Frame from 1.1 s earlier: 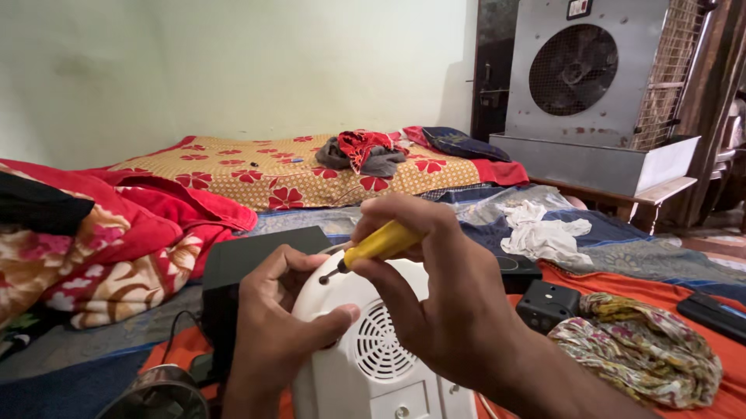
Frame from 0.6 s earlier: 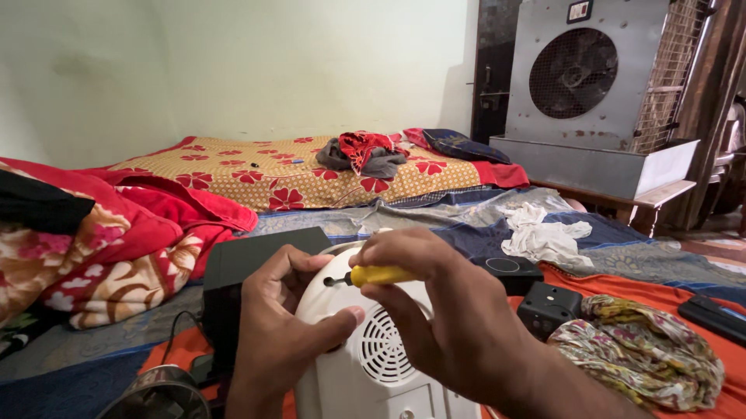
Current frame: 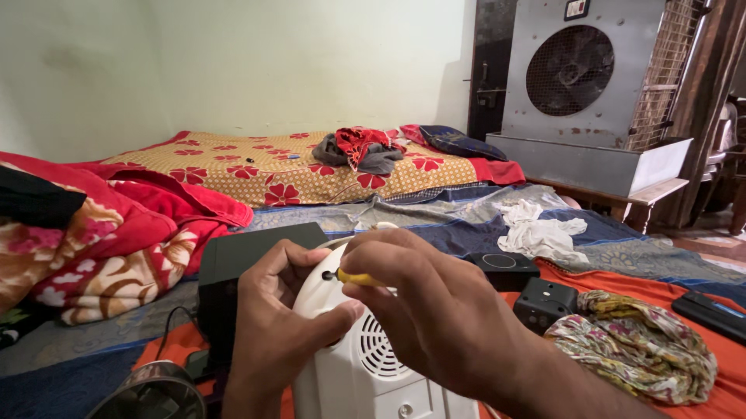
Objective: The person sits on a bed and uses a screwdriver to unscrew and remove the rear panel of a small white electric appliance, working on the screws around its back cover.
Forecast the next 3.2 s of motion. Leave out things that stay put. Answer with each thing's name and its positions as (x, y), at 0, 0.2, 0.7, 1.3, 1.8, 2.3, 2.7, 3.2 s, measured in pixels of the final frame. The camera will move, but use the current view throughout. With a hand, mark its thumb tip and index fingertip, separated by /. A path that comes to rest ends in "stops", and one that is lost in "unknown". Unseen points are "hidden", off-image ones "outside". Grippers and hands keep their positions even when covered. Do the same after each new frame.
yellow-handled screwdriver: (357, 278) (351, 281) (349, 274) (356, 261) (365, 265) (373, 268) (375, 262) hidden
white plastic electric appliance: (379, 342) (379, 343) (379, 341) (383, 343) (386, 343) (390, 343) (397, 344) (399, 344)
left hand: (358, 305)/(333, 268) (355, 306)/(332, 266) (357, 304)/(332, 266) (361, 303)/(333, 269) (368, 303)/(340, 266) (373, 302)/(346, 264) (377, 308)/(351, 269) (384, 308)/(354, 263)
right hand: (348, 290)/(358, 261) (342, 293)/(350, 264) (341, 287)/(348, 255) (337, 280)/(351, 253) (357, 285)/(365, 264) (363, 289)/(405, 291) (369, 273)/(441, 289) (394, 284)/(455, 287)

